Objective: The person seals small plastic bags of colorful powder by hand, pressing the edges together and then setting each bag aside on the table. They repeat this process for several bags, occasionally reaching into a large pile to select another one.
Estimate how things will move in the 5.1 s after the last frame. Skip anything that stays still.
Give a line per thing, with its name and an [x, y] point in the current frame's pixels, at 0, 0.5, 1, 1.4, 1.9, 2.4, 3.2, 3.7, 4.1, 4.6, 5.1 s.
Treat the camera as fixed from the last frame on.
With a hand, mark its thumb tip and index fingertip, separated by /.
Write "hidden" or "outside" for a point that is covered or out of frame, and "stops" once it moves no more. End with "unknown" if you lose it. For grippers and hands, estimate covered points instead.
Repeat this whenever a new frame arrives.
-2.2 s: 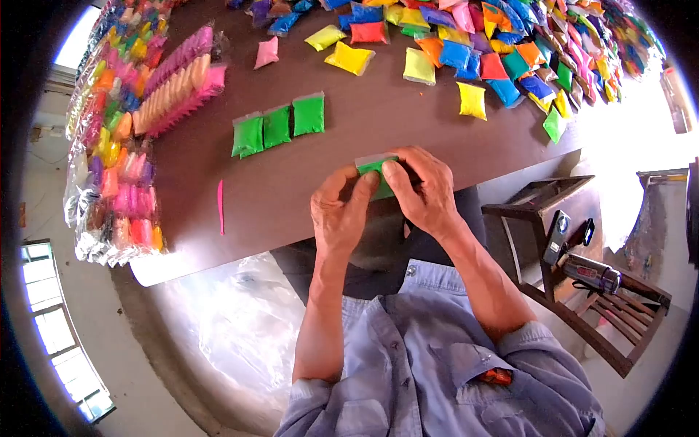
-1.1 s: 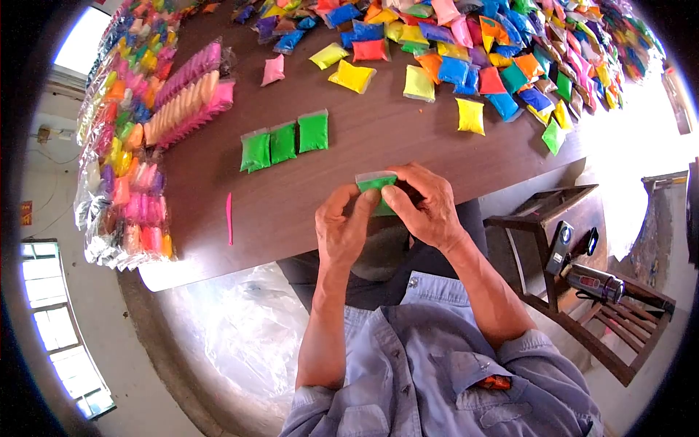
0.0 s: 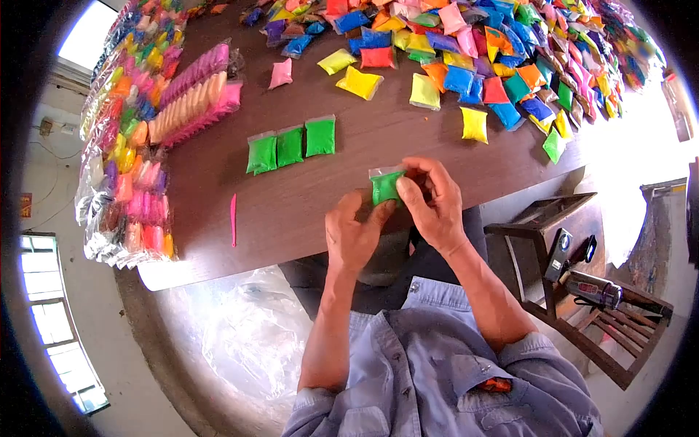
small bag of green powder: [387, 187] [394, 176] [389, 185] [388, 190] [386, 197] [386, 202] [383, 198] [380, 189] [382, 184] [382, 182] [374, 176]
left hand: [388, 205]/[377, 198] [387, 205]/[374, 185] [389, 205]/[376, 188] [383, 202]/[375, 191] [377, 199]/[373, 193] [376, 198]/[374, 191] [375, 198]/[372, 197] [377, 197]/[370, 200] [384, 200]/[375, 187] [383, 200]/[375, 189] [377, 192]/[367, 181]
right hand: [402, 181]/[403, 167] [402, 184]/[405, 171] [399, 189]/[398, 177] [397, 193]/[395, 181] [394, 197]/[394, 184] [394, 198]/[393, 188] [393, 191]/[394, 186] [391, 179]/[394, 179] [397, 175]/[398, 177] [397, 169]/[403, 181] [388, 162]/[393, 169]

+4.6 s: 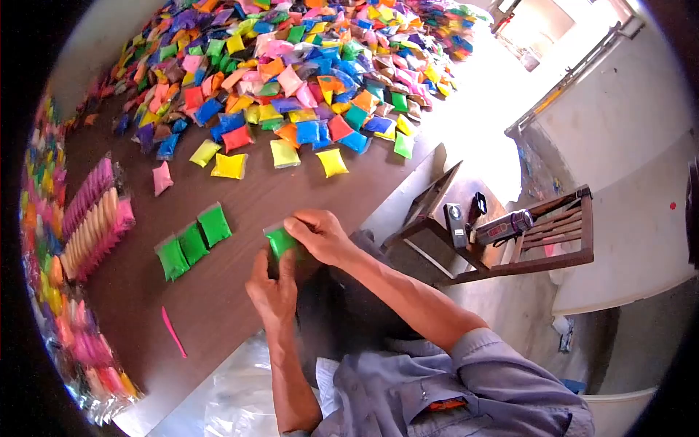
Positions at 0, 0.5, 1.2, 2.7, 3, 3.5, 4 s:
small bag of green powder: [281, 239] [272, 238] [266, 239] [284, 212] [288, 207] [286, 209] [284, 213]
left hand: [288, 252]/[277, 248] [280, 248]/[268, 245] [280, 246]/[268, 245] [281, 208]/[276, 214] [286, 211]/[281, 211] [279, 207]/[276, 203] [277, 206]/[276, 205]
right hand: [287, 223]/[296, 232] [278, 220]/[284, 226] [275, 222]/[273, 223] [294, 203]/[293, 206] [302, 197]/[297, 201] [296, 203]/[295, 202] [292, 207]/[293, 207]

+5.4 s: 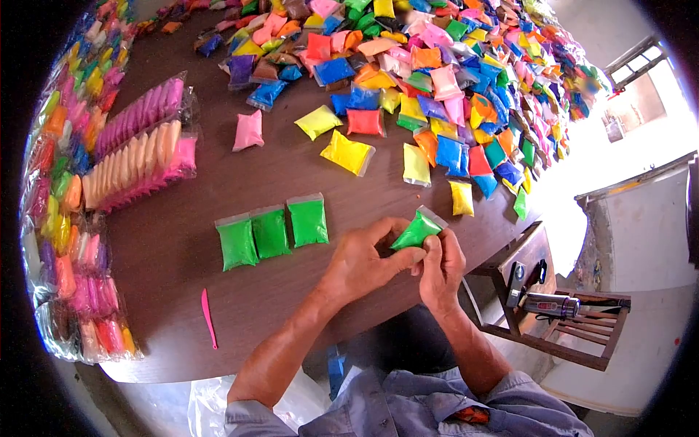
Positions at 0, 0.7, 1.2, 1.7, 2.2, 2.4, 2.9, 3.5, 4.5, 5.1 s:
small bag of green powder: [419, 231] [427, 229] [425, 231] [413, 242] [404, 260] [404, 265] [402, 268] [399, 270] [401, 267] [402, 260]
left hand: [415, 250]/[407, 234] [413, 243]/[409, 234] [411, 241]/[408, 234] [404, 243]/[404, 236] [393, 257]/[393, 256] [396, 259]/[396, 264] [388, 260]/[388, 265] [380, 259]/[379, 253] [392, 264]/[389, 261] [399, 267]/[394, 268]
right hand: [432, 238]/[419, 236] [429, 238]/[424, 233] [430, 239]/[425, 231] [422, 247]/[418, 246] [421, 258]/[418, 254] [420, 264]/[416, 255] [420, 264]/[416, 254] [419, 267]/[416, 261] [421, 263]/[416, 256] [425, 261]/[418, 251]

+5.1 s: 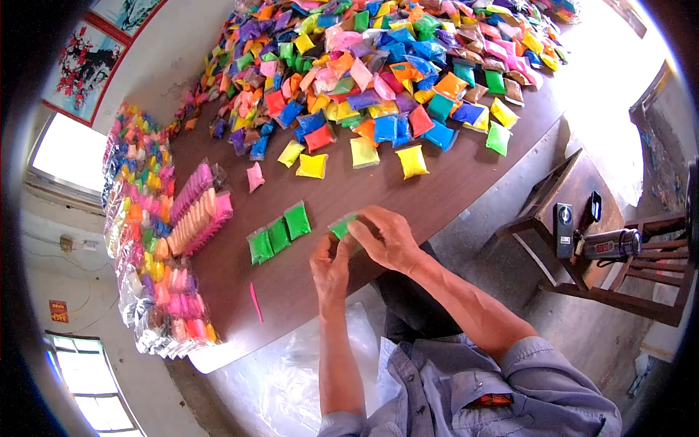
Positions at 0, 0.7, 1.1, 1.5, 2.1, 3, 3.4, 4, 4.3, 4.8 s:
small bag of green powder: [344, 229] [336, 220] [338, 222] [337, 224] [343, 231] [345, 236] [345, 236] [348, 239] stops

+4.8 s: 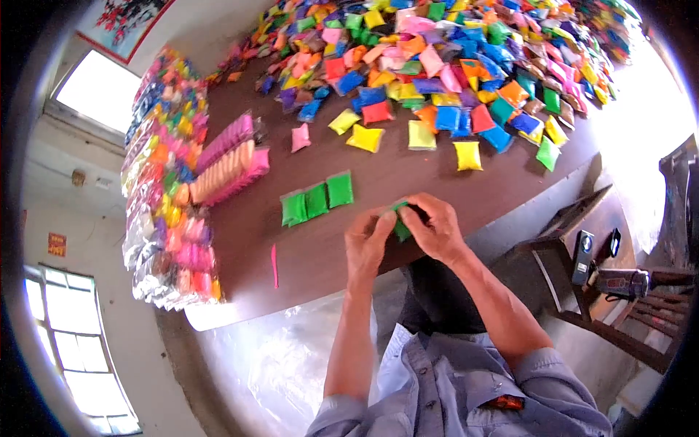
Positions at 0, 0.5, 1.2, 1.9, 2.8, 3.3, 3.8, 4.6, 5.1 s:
small bag of green powder: [400, 220] [402, 224] [393, 218] [380, 243] [388, 237] stops
pink plastic knife tool: [274, 265] [274, 265] [274, 265] [272, 265] [375, 250] [363, 236] [378, 224] [364, 245] [362, 244]
left hand: [387, 214]/[391, 214] [390, 215]/[391, 214] [336, 246]/[333, 242] [269, 269]/[269, 270] [370, 256]/[370, 249] [359, 236]/[356, 236] [372, 222]/[368, 223] [361, 250]/[358, 252] [357, 248]/[353, 251]
right hand: [402, 212]/[404, 205] [402, 212]/[403, 209] [398, 214]/[399, 206] [392, 261]/[389, 238] [403, 264]/[396, 245] [400, 263]/[394, 244] stops

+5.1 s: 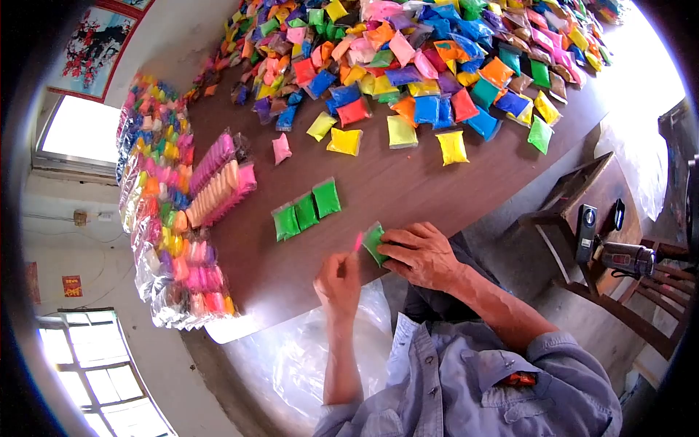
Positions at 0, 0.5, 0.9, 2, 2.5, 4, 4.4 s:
pink plastic knife tool: [355, 250] [358, 242] [366, 227] [355, 253] [363, 256] [363, 269] [361, 273]
left hand: [350, 256]/[347, 260] [353, 245]/[350, 246] [358, 230]/[357, 231] [354, 257]/[351, 260] [358, 260]/[355, 262] [363, 273]/[361, 275] [363, 276]/[360, 277]
right hand: [391, 266]/[382, 250] [391, 265]/[382, 249] [391, 264]/[383, 249] [388, 264]/[382, 242] [386, 264]/[382, 242] [381, 266]/[376, 238] [383, 270]/[374, 236]

